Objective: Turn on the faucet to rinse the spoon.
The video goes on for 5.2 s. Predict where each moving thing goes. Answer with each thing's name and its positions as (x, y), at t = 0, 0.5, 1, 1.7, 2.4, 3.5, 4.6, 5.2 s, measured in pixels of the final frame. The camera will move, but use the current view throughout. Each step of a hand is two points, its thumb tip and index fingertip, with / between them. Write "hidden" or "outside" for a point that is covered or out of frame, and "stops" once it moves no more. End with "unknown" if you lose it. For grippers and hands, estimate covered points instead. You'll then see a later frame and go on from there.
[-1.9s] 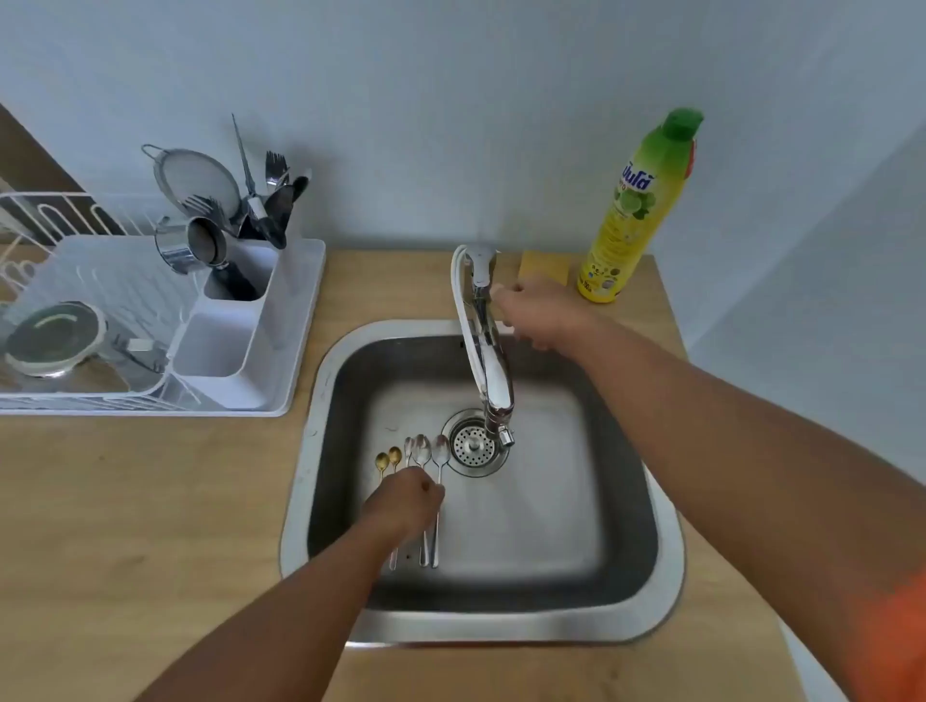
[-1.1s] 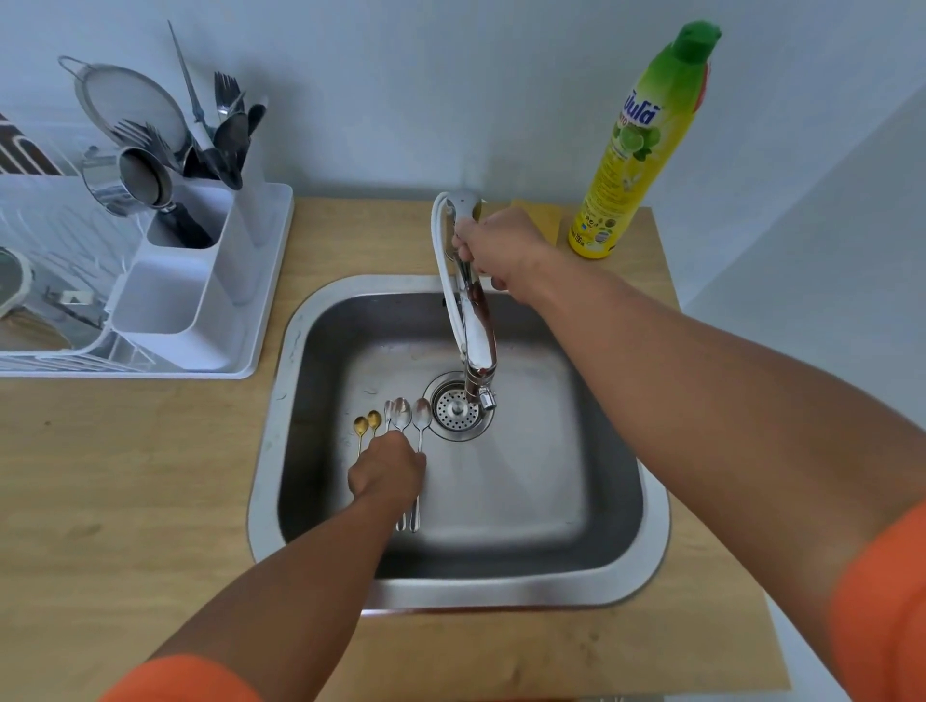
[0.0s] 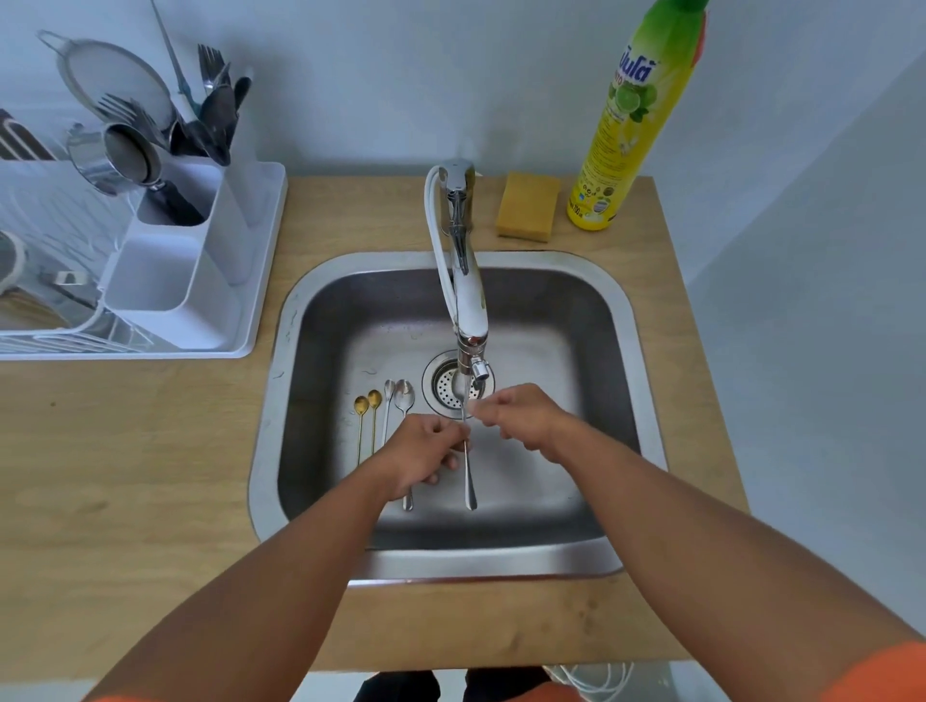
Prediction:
silver spoon: (466, 440) (475, 441) (482, 446) (500, 446) (501, 442) (496, 452) (509, 444) (505, 439)
left hand: (465, 425)/(465, 442) (450, 388)/(447, 392) (470, 372)/(469, 394) (464, 367)/(476, 393) (465, 367)/(489, 380) (443, 377)/(478, 381) (474, 384)/(477, 384) (472, 404)/(476, 388)
right hand: (466, 403)/(477, 416) (462, 407)/(466, 414) (463, 413)/(464, 421) (481, 419)/(481, 433) (483, 420)/(479, 434) (483, 420)/(477, 439) (488, 409)/(483, 425) (486, 410)/(481, 428)

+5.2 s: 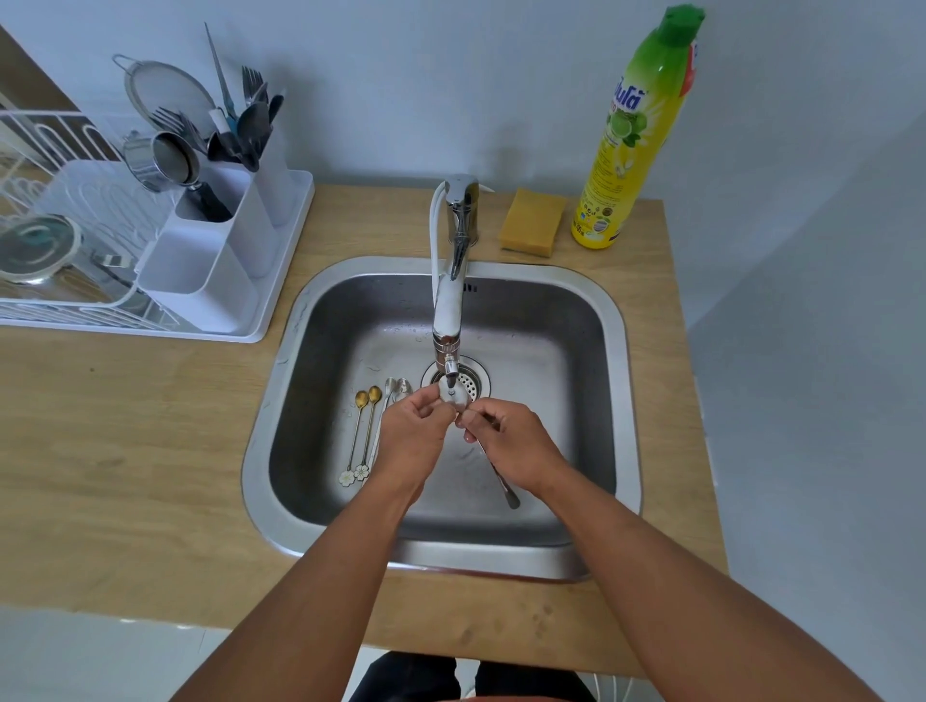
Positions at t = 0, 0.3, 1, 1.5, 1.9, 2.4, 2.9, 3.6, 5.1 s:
silver spoon: (480, 441) (479, 445) (474, 449) (456, 428) (443, 417) (455, 395) (446, 407) (451, 415) (461, 411)
left hand: (454, 405)/(459, 391) (450, 405)/(459, 398) (436, 376)/(455, 378) (447, 413)/(461, 419) (433, 426)/(447, 439) (439, 414)/(453, 432) (447, 398)/(463, 415) (462, 398)/(461, 414) (451, 440)/(472, 463)
right hand: (466, 413)/(459, 428) (466, 418)/(456, 431) (459, 413)/(452, 428) (455, 392)/(448, 405) (453, 383)/(445, 394) (461, 365)/(455, 363) (454, 376)/(445, 380) (461, 389)/(453, 390) (462, 402)/(459, 409)

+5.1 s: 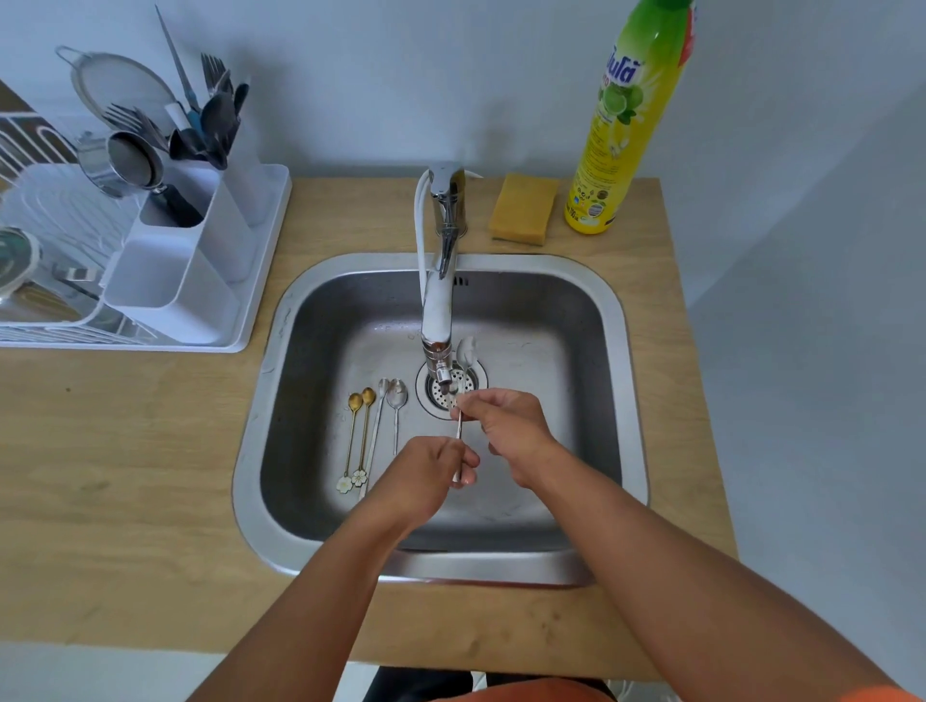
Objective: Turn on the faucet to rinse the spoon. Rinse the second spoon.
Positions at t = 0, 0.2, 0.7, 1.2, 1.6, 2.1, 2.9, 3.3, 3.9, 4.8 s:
silver spoon: (460, 412) (483, 415) (505, 432) stops
silver spoon: (396, 440) (396, 440) (396, 440) (396, 442) (417, 444) (464, 457) (479, 463) (496, 451) (486, 441) (474, 448)
left hand: (451, 442)/(474, 465) (473, 444)/(493, 472) (393, 436)/(391, 454) (396, 431)/(386, 444) (413, 432)/(407, 455) (449, 426)/(449, 446) (453, 410)/(446, 409) (444, 394)/(458, 395) (422, 381)/(455, 391) (448, 395)/(459, 387)
right hand: (461, 402)/(458, 409) (487, 405)/(482, 412) (508, 432)/(503, 438) (510, 423)/(519, 435) (485, 414)/(486, 427) (453, 424)/(460, 429) (453, 429)/(461, 441) (465, 417)/(465, 430) (459, 415)/(456, 423) (458, 419)/(453, 431)

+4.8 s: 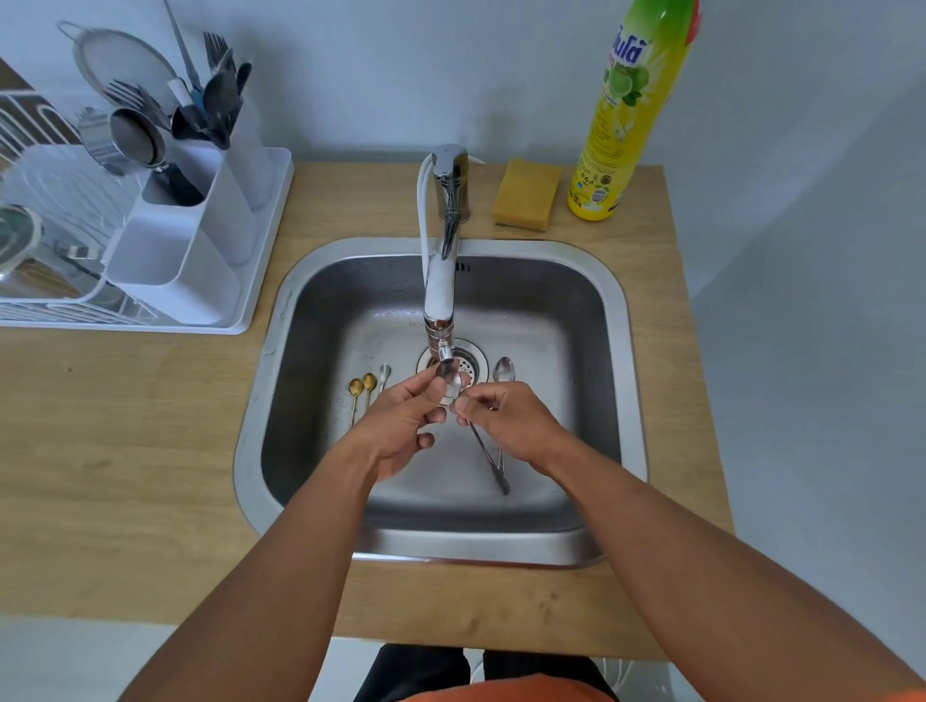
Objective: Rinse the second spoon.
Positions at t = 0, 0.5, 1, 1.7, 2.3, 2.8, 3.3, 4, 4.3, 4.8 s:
silver spoon: (475, 430) (470, 440) (474, 436) (482, 431) (483, 433) (453, 437) (448, 410) (458, 370) (461, 369) (456, 383)
left hand: (449, 378)/(460, 371) (439, 350)/(464, 372) (444, 377)/(436, 369) (454, 374)/(454, 377) (432, 353)/(461, 363) (455, 351)/(449, 366) (444, 392)/(452, 399) (447, 376)/(461, 393) (440, 376)/(458, 393) (468, 382)/(467, 399)
right hand: (459, 402)/(454, 415) (451, 407)/(450, 423) (453, 393)/(447, 408) (468, 391)/(459, 402) (468, 406)/(466, 424) (450, 398)/(446, 414) (448, 373)/(443, 386) (467, 337)/(455, 346) (474, 346)/(462, 349) (467, 345)/(451, 346)

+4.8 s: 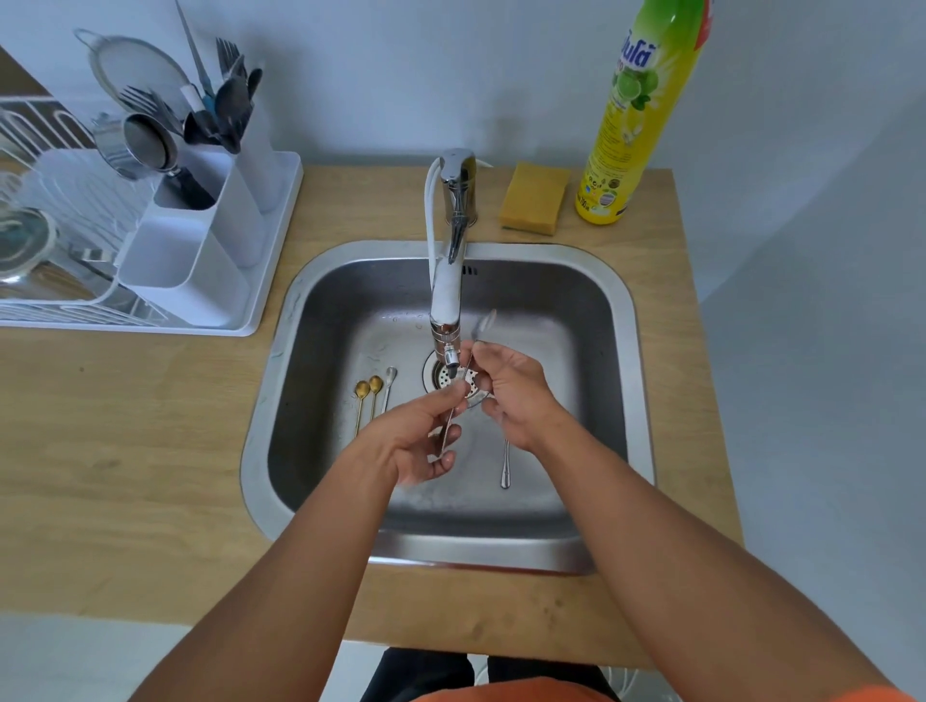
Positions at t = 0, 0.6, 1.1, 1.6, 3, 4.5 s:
silver spoon: (462, 386) (474, 387) (443, 405) (459, 396) (455, 407) (481, 396)
left hand: (474, 386)/(473, 403) (471, 419)/(470, 443) (447, 384)/(468, 405) (468, 401)/(480, 417) (454, 425)/(447, 441) (473, 419)/(491, 439)
right hand: (473, 349)/(457, 349) (484, 343)/(471, 344) (444, 368)/(434, 375) (469, 355)/(458, 356) (451, 389)/(446, 399) (478, 374)/(479, 385)

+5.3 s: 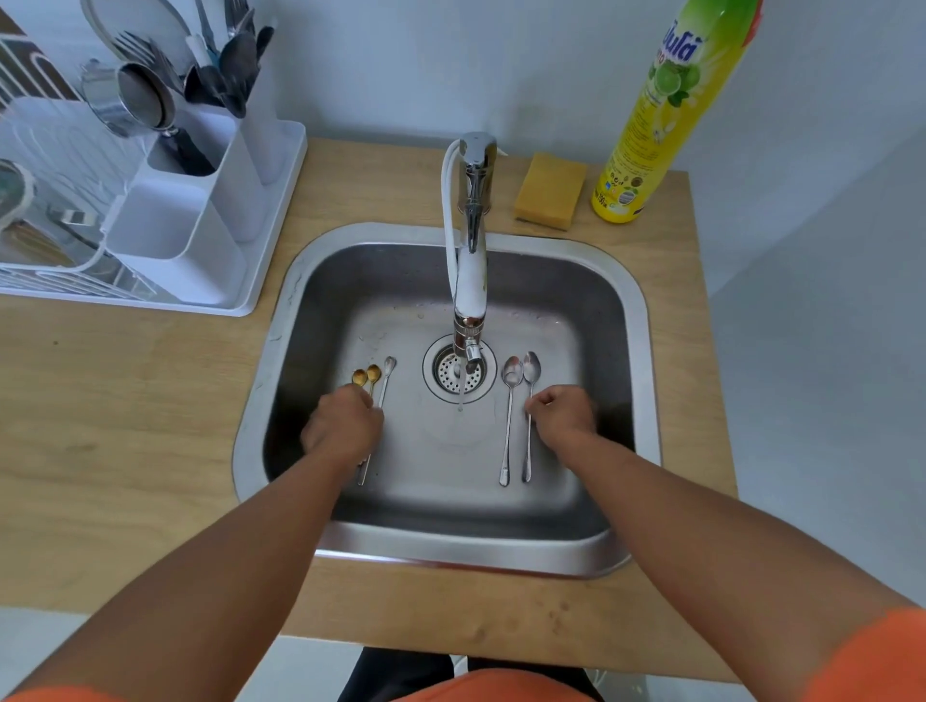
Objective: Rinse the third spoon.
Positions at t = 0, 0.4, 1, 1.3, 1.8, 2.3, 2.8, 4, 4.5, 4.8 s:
slim silver spoon with small bowl: (376, 420) (379, 420) (385, 424) (383, 420) (430, 422) (469, 439) (493, 449) (505, 433) (498, 432) (487, 425)
left hand: (372, 408)/(372, 411) (380, 406)/(363, 412) (384, 407)/(378, 417) (377, 407)/(375, 400) (431, 400)/(429, 412) (467, 413)/(464, 424) (466, 375)/(460, 373) (465, 368)/(462, 373) (461, 369)/(474, 374) (454, 349)/(467, 372)
right hand: (532, 406)/(528, 414) (528, 401)/(533, 418) (518, 394)/(521, 407) (473, 390)/(469, 402) (458, 395)/(457, 402) (462, 399)/(460, 403) (471, 401)/(474, 416) (482, 399)/(481, 414) (475, 401)/(474, 411) (466, 396)/(466, 409)

